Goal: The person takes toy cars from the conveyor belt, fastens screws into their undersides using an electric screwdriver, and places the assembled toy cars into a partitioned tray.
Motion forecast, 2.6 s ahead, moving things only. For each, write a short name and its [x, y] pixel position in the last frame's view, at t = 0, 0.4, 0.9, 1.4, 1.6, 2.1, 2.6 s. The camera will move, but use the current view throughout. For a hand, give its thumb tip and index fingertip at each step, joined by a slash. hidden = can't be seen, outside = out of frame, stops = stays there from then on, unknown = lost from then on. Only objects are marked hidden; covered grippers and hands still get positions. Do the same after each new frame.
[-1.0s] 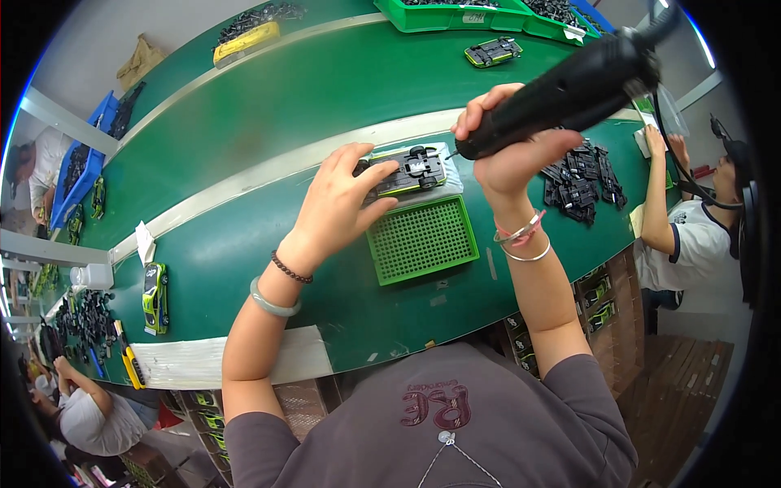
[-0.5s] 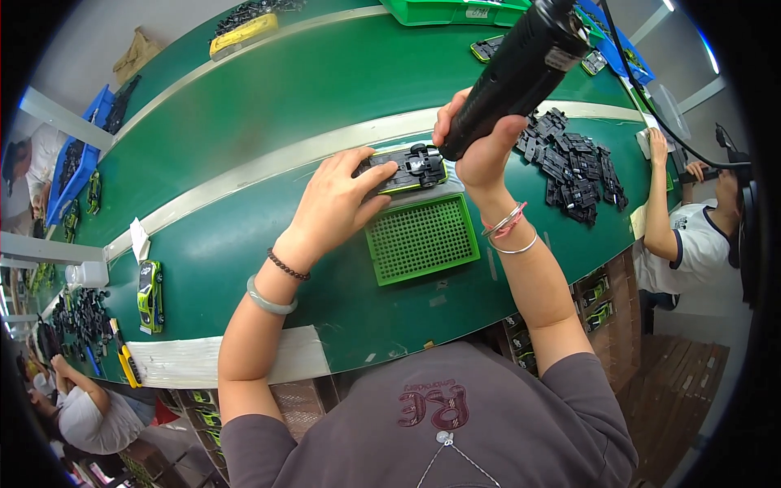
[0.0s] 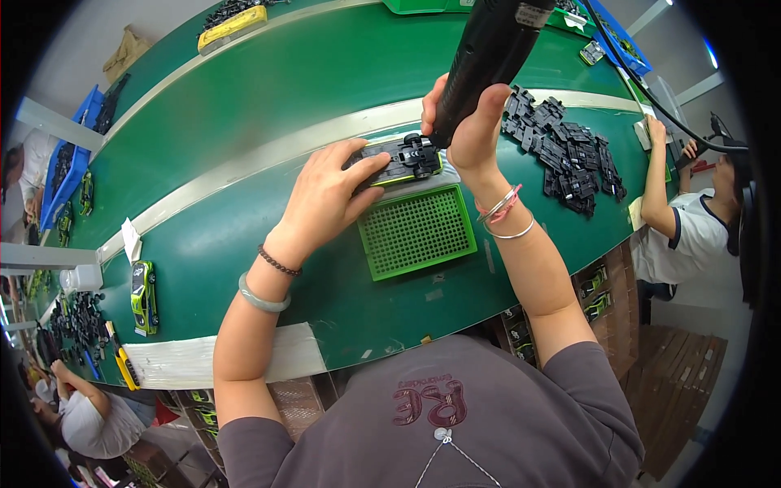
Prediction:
black electric screwdriver: [486, 59] [541, 141] [542, 134] [532, 135] [527, 134] [532, 116] [431, 36]
left hand: [375, 189]/[384, 156] [374, 189]/[383, 155] [376, 186]/[385, 155] [375, 188]/[386, 155] [375, 188]/[386, 156] [361, 197]/[359, 135] [354, 195]/[346, 147]
right hand: [505, 86]/[435, 103] [573, 202]/[466, 155] [586, 175]/[487, 140] [567, 182]/[471, 147] [559, 186]/[464, 151] [567, 174]/[463, 134] [501, 80]/[366, 86]

